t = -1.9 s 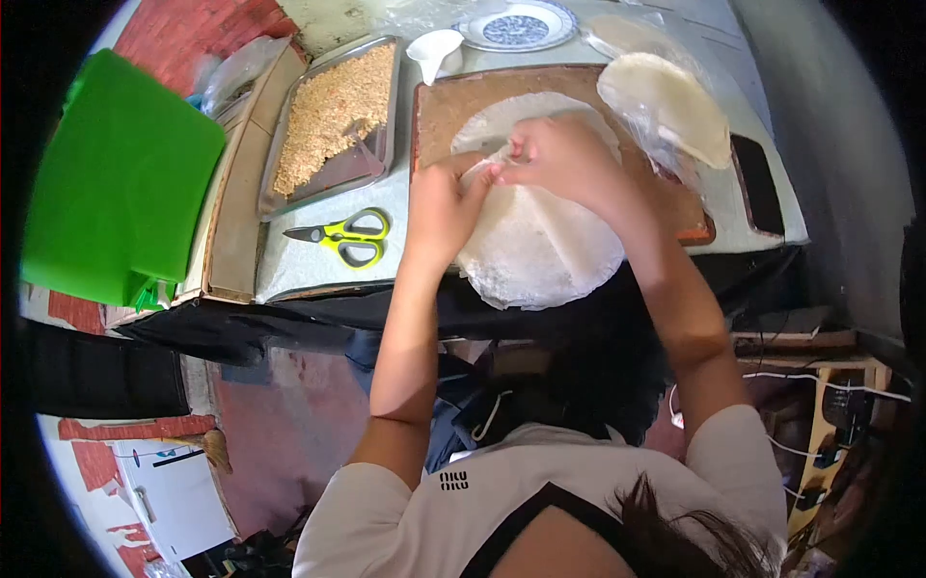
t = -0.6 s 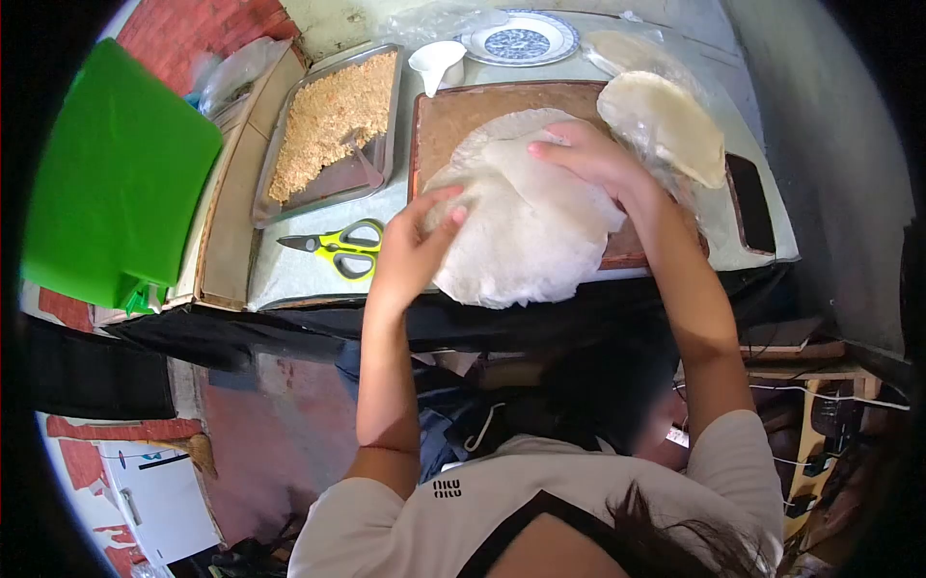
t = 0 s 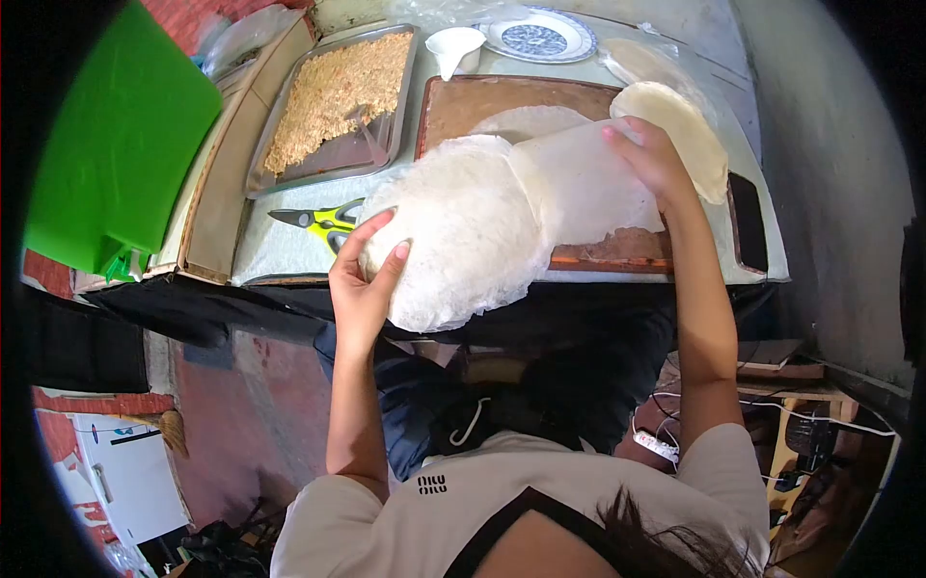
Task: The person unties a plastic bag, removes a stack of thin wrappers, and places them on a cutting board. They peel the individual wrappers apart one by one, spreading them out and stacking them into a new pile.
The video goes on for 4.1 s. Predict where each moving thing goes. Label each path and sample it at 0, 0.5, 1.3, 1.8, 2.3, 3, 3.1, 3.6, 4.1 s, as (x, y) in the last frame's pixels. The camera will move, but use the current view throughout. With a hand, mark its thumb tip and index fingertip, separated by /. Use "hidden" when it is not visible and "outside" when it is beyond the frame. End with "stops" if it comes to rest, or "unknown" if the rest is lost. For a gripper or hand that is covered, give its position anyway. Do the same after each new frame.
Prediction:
stack of thin round white wrappers: (457, 234) (467, 252) (442, 213) (309, 297) (313, 279) (529, 162) (506, 194) (495, 187) (492, 185)
thin round translucent wrapper: (587, 182) (587, 196) (607, 194) (615, 141) (541, 171) (584, 166) stops
left hand: (405, 246)/(389, 216) (421, 257)/(423, 212) (395, 230)/(373, 192) (280, 291)/(242, 238) (279, 287)/(249, 229) (476, 165)/(463, 99) (449, 195)/(430, 142) (425, 227)/(391, 185) (420, 231)/(386, 189)
right hand: (602, 129)/(613, 124) (571, 154)/(568, 160) (652, 147)/(645, 144) (591, 112)/(572, 48) (579, 174)/(585, 125) (649, 192)/(659, 161) (642, 202)/(651, 172) (462, 243)/(464, 223) (446, 258)/(454, 228)

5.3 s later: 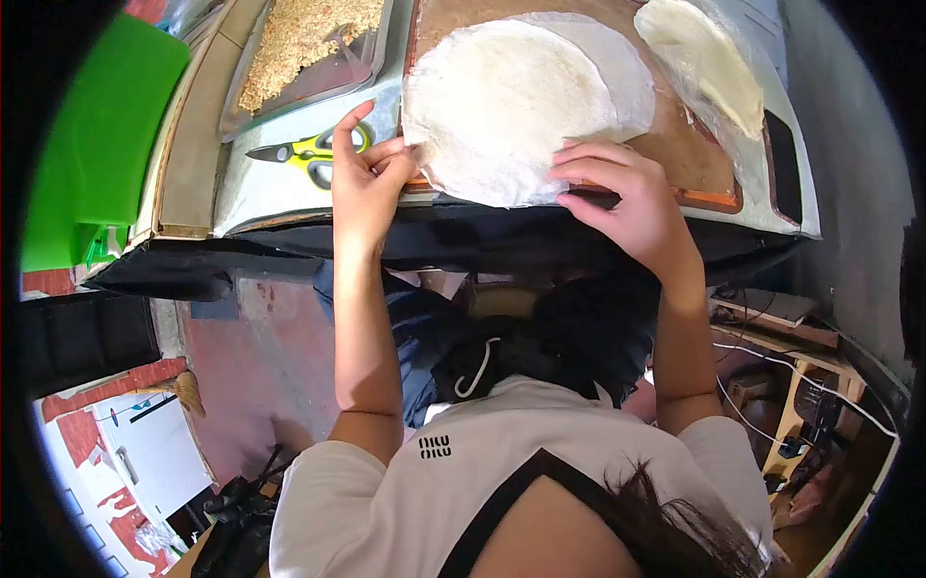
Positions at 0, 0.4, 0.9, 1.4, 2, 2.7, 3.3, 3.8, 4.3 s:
stack of thin round white wrappers: (506, 113) (509, 106) (511, 104) (500, 108) (485, 117) stops
left hand: (410, 153)/(371, 109) (501, 200)/(427, 128) (536, 198)/(479, 133) (513, 202)/(466, 147) (478, 211)/(454, 167) (476, 211)/(448, 167) (484, 221)/(466, 184) (482, 215)/(443, 168) (483, 223)/(445, 169)
right hand: (567, 199)/(566, 176) (562, 194)/(563, 175) (566, 189)/(567, 178) (554, 184)/(558, 177) (520, 204)/(520, 193) (517, 206)/(513, 196) (516, 210)/(518, 199) (499, 211)/(503, 201) (494, 202)/(498, 187)

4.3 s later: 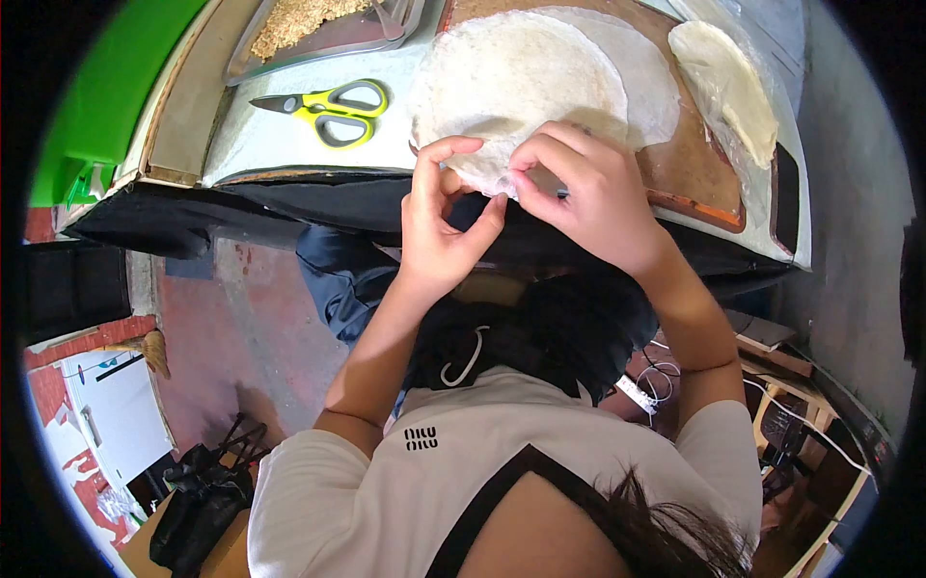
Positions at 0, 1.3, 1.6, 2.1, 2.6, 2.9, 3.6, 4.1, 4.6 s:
stack of thin round white wrappers: (518, 94) (521, 92) (524, 85) (524, 65) (526, 62) (529, 61) (553, 44) (544, 48) (534, 55)
left hand: (500, 203)/(471, 141) (505, 195)/(467, 140) (508, 184)/(465, 134) (507, 136)/(434, 81) (497, 136)/(453, 79) (496, 145)/(454, 79) (507, 138)/(439, 52) (491, 137)/(424, 55) (507, 122)/(465, 108)
right hand: (518, 181)/(526, 167) (516, 185)/(508, 169) (522, 182)/(505, 163) (514, 130)/(522, 124) (518, 123)/(528, 117) (505, 133)/(494, 103) (517, 111)/(516, 67) (490, 121)/(499, 81) (512, 113)/(514, 105)

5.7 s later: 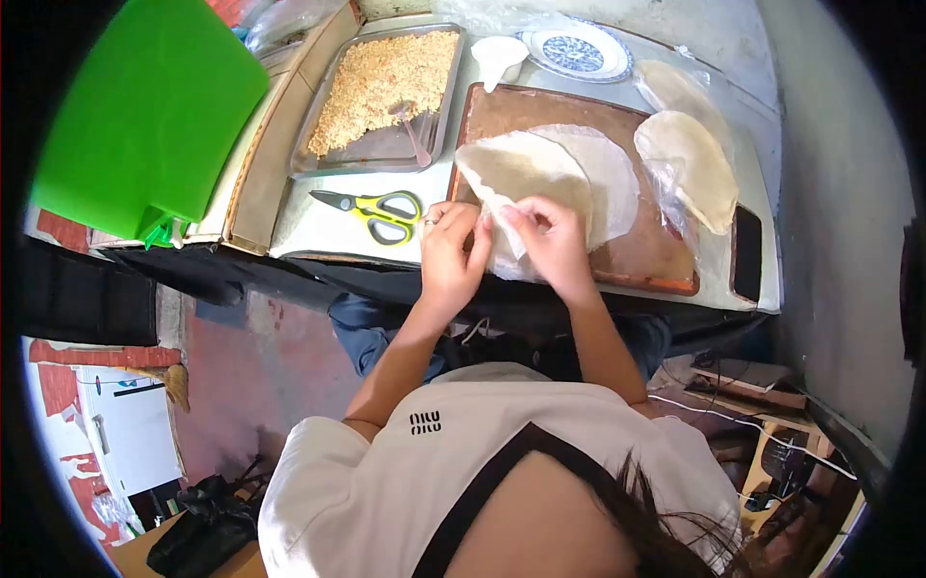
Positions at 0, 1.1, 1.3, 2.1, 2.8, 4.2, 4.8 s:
stack of thin round white wrappers: (528, 188) (531, 196) (533, 199) (528, 243) (533, 242) (542, 245) (540, 251)
left hand: (488, 223)/(481, 224) (492, 205)/(483, 215) (483, 207)/(479, 211) (513, 219)/(485, 207) (519, 201)/(511, 189) (511, 177)/(503, 182) (538, 191)/(526, 194)
right hand: (506, 213)/(509, 220) (521, 210)/(522, 210) (538, 206)/(540, 206) (529, 208)/(526, 207) (543, 216)/(547, 214) (564, 191)/(570, 201) (556, 195)/(570, 201)

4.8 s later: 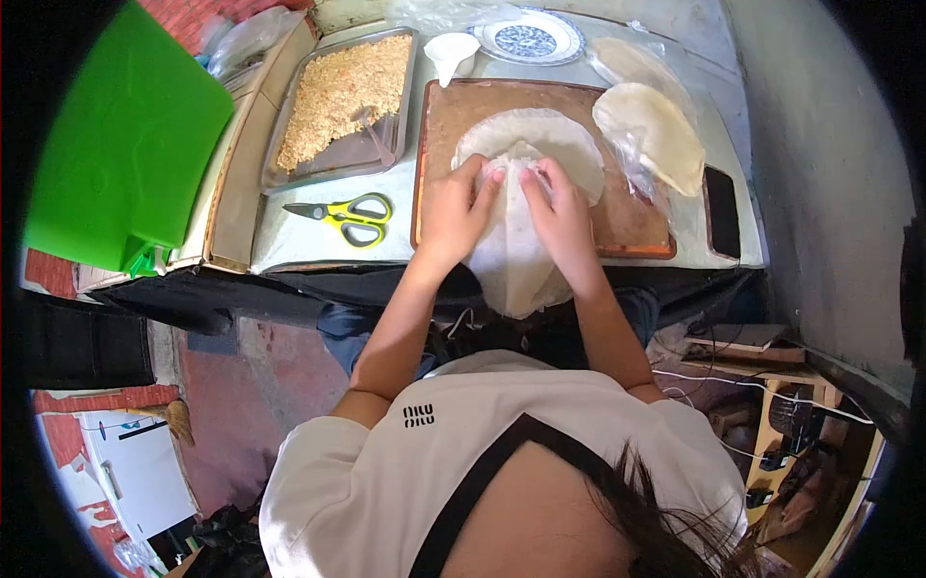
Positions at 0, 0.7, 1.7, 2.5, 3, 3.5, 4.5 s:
stack of thin round white wrappers: (509, 231) (507, 237) (501, 249) (488, 242) (479, 244) (469, 241) (497, 252)
thin round translucent wrapper: hidden hidden (534, 249) (532, 224) (524, 234) (525, 224) (526, 252)
left hand: (499, 173)/(489, 178) (485, 176)/(478, 185) (505, 193)/(483, 198) (483, 181)/(474, 201) (487, 195)/(471, 210) (466, 171)/(462, 193) (509, 199)/(495, 205)
right hand: (517, 174)/(532, 179) (520, 175)/(526, 180) (514, 189)/(510, 185) (524, 186)/(525, 182) (514, 199)/(510, 193) (543, 189)/(535, 186) (510, 204)/(511, 196)

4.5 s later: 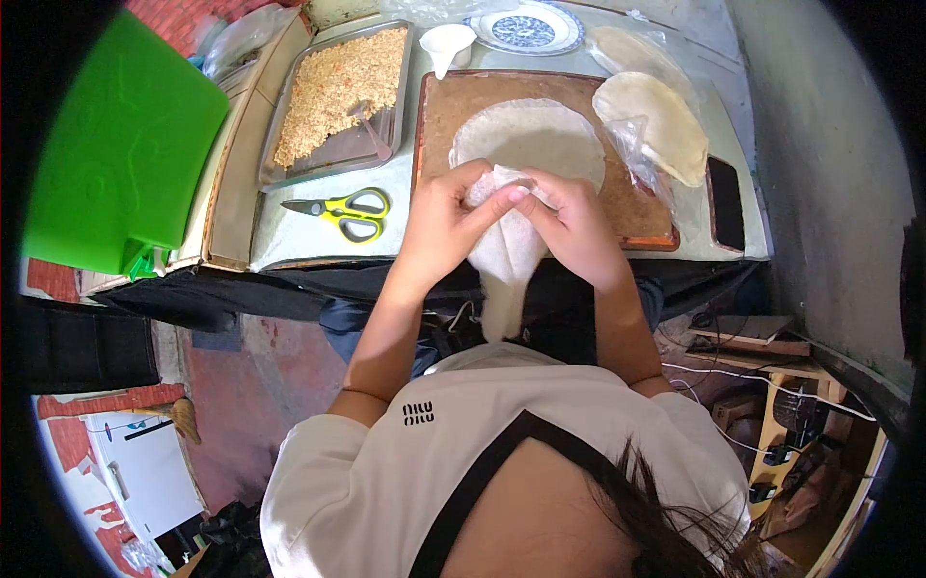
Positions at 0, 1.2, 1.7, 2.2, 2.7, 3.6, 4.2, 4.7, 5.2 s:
stack of thin round white wrappers: (495, 246) (479, 253) (484, 227) (502, 235) (462, 224) (295, 221) (284, 271) (368, 223) (523, 151)
thin round translucent wrapper: (524, 246) (536, 257) (531, 224) (546, 240) (559, 225) (635, 207) (522, 151) (534, 165) hidden
left hand: (506, 191)/(492, 198) (502, 187)/(480, 210) (464, 158)/(461, 183) (501, 175)/(489, 179) (452, 169)/(457, 173) (241, 196)/(257, 190) (213, 234)/(231, 221) (354, 180)/(369, 181) (496, 69)/(491, 74)
right hand: (507, 197)/(508, 188) (522, 192)/(524, 195) (530, 188)/(530, 188) (529, 195)/(532, 186) (569, 171)/(567, 169) (673, 163)/(668, 167) (577, 115)/(579, 102) (583, 143)/(595, 102) (590, 140)/(600, 93)

